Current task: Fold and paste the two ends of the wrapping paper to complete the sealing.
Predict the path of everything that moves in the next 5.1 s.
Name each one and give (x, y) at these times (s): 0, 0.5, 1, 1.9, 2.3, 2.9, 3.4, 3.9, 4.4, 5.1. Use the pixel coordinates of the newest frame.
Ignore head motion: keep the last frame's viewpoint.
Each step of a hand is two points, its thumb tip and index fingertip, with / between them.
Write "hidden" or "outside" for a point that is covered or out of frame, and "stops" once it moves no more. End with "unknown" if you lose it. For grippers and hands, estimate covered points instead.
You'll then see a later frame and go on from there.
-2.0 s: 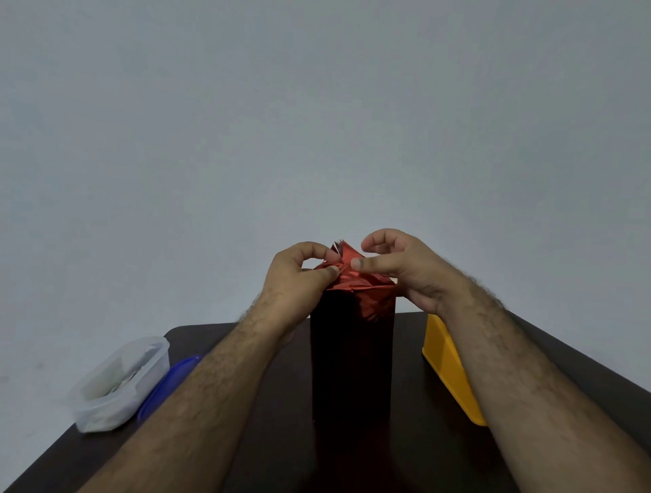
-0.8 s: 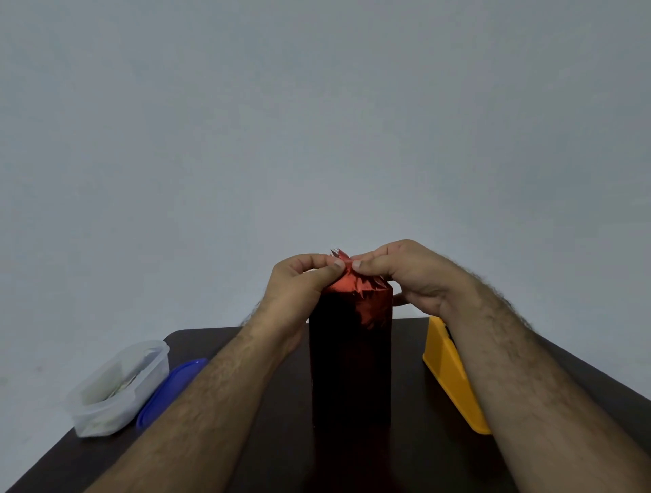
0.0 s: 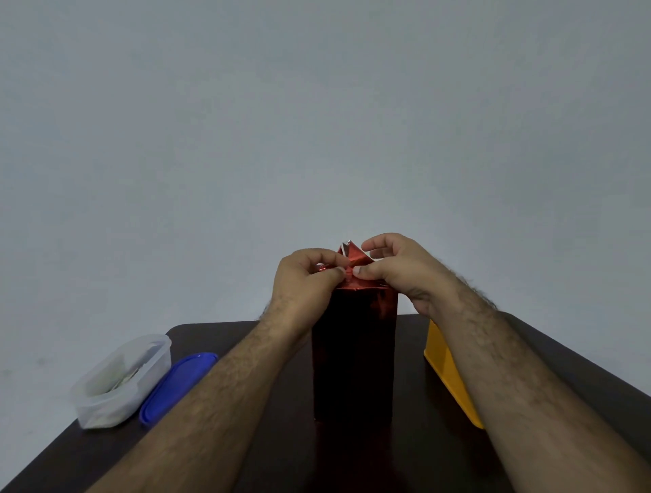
piece of clear tape: hidden hidden hidden hidden hidden hidden (501, 371) (507, 382) (381, 258) (365, 271)
left hand: (337, 273)/(347, 262) (343, 266)/(351, 264) (338, 270)/(353, 260) (343, 268)/(355, 271) (363, 278)/(357, 275) (359, 274)/(355, 270) (356, 276)/(355, 271) (358, 278)/(358, 273) (350, 284)/(358, 271) (346, 285)/(360, 268)
right hand: (352, 273)/(360, 247) (353, 271)/(364, 252) (355, 272)/(364, 255) (411, 280)/(409, 294) (500, 356)/(512, 362) (501, 354)/(498, 351) (501, 376)/(519, 377) (512, 378)/(504, 382) (386, 250)/(383, 248) (370, 274)/(377, 267)

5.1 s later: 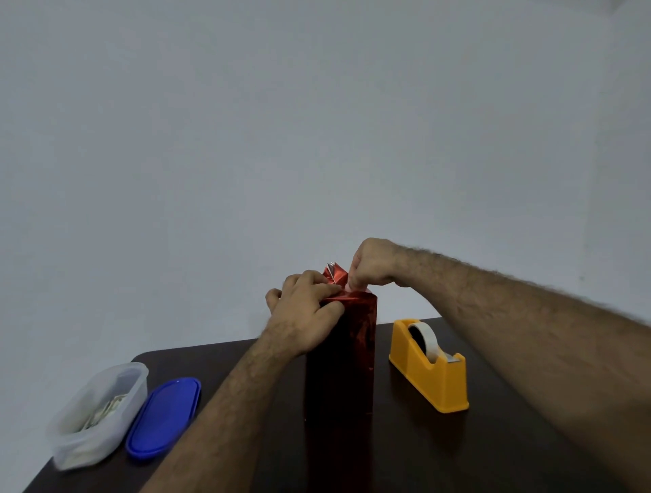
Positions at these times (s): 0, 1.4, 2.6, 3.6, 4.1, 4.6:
box wrapped in shiny red paper: (341, 348) (341, 349) (339, 349) (344, 353) (349, 353) (354, 357)
left hand: (335, 300)/(342, 285) (333, 302)/(346, 286) (320, 291)/(342, 282) (358, 317)/(302, 244) (376, 322)/(316, 234) (384, 311)/(338, 228)
right hand: (351, 290)/(355, 284) (335, 283)/(360, 299) (400, 274)/(387, 299) (442, 352)/(445, 353) (454, 358)/(450, 354) (458, 369)/(461, 365)

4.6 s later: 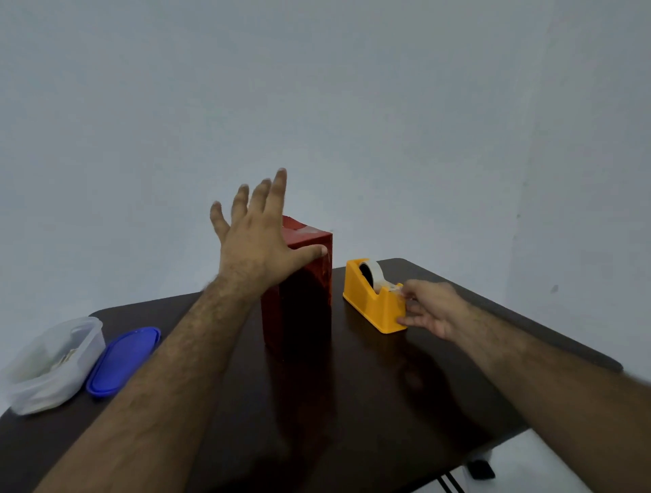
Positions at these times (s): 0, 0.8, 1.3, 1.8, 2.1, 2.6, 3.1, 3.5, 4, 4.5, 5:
piece of clear tape: (397, 289) (397, 295) (400, 301) (351, 224) (299, 195) (288, 202) (251, 168) (260, 206) (268, 233) (278, 237) (278, 242)
left hand: (326, 246)/(278, 166) (313, 261)/(266, 187) (319, 262)/(272, 190) (286, 199)/(275, 189) (292, 194)/(289, 192) (278, 203)/(280, 203) (241, 177)/(245, 180) (248, 212)/(250, 212) (262, 234)/(262, 234) (269, 239)/(268, 239) (273, 239)/(262, 237)
right hand: (399, 296)/(402, 292) (396, 293)/(397, 302) (402, 299)/(401, 305) (352, 222)/(352, 226) (301, 195)/(299, 200) (291, 203)/(291, 206) (298, 198)/(302, 192) (279, 240)/(283, 230) (281, 238)/(286, 243) (283, 236)/(291, 240) (282, 235)/(295, 239)

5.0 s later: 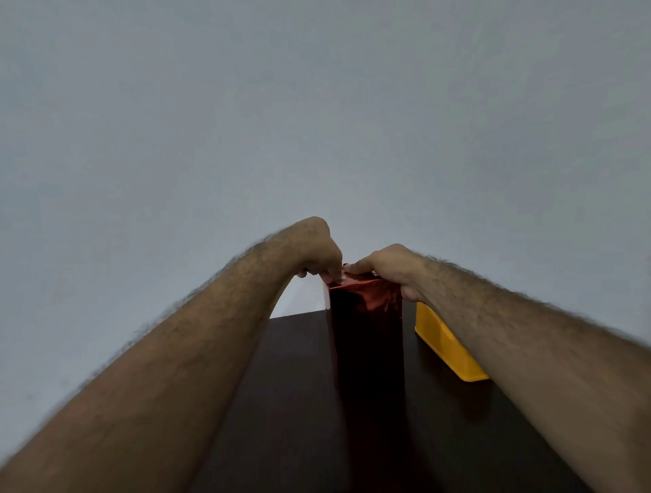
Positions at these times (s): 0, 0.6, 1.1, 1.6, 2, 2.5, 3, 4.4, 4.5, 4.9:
left hand: (336, 275)/(324, 273) (345, 271)/(310, 278) (351, 273)/(305, 273) (334, 277)/(327, 267) (345, 265)/(330, 252) (350, 262)/(345, 258) (349, 260)/(343, 262) (349, 270)/(348, 266) (349, 271)/(349, 266) (330, 280)/(347, 276)
right hand: (345, 270)/(359, 273) (348, 273)/(360, 275) (348, 275)/(360, 277) (361, 250)/(352, 262) (357, 260)/(352, 248) (355, 226)/(346, 231) (354, 214)/(350, 216) (371, 300)/(359, 260) (370, 298)/(359, 263) (369, 292)/(349, 268)

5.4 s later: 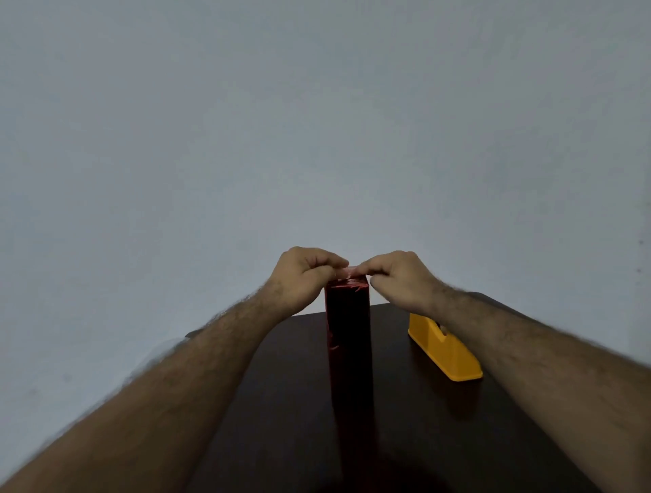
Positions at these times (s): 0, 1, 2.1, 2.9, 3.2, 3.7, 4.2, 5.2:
piece of clear tape: hidden hidden hidden hidden (459, 326) (464, 331) (464, 360) (361, 257)
left hand: (336, 271)/(349, 264) (354, 274)/(351, 273) (345, 271)/(344, 279) (345, 270)/(345, 276) (349, 274)/(350, 275) (348, 274)/(351, 276) (348, 275)/(349, 276) (336, 272)/(338, 285)
right hand: (371, 276)/(350, 271) (352, 279)/(358, 271) (464, 334)/(474, 329) (466, 315)/(465, 317) (464, 334)/(471, 333) (469, 347)/(482, 338) (463, 361)/(479, 358) (371, 260)/(359, 253)

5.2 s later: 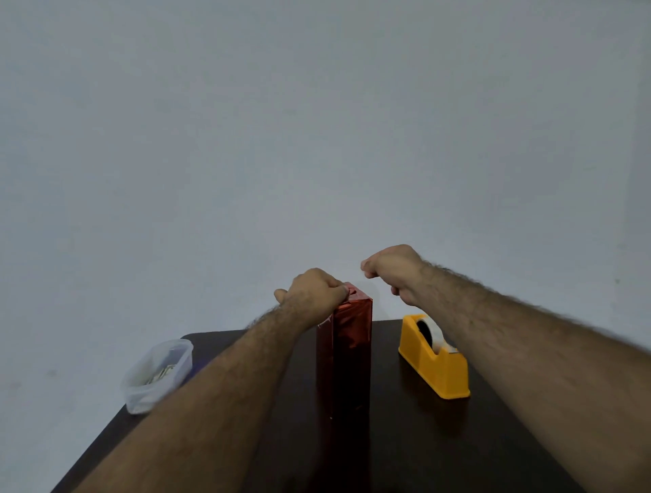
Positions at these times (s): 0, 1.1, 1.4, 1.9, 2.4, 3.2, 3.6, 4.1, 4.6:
box wrapped in shiny red paper: (345, 351) (344, 355) (346, 352) (345, 353) (345, 352) (346, 352) (349, 347) (367, 343) (365, 374)
piece of clear tape: (364, 273) (355, 294) (357, 289) hidden hidden hidden hidden hidden hidden
left hand: (341, 285)/(341, 298) (344, 283)/(338, 303) (341, 285)/(341, 299) (339, 284)/(340, 298) (341, 284)/(341, 299) (343, 282)/(345, 296) (330, 278)/(340, 266) (408, 332)/(348, 270) (381, 426)/(367, 327)
right hand: (374, 276)/(363, 269) (360, 287)/(374, 279) (367, 287)/(379, 304) (347, 288)/(361, 299) (349, 289)/(356, 297) (365, 286)/(366, 296) (351, 258)/(370, 290) (379, 261)/(381, 304) (384, 335)/(384, 371)

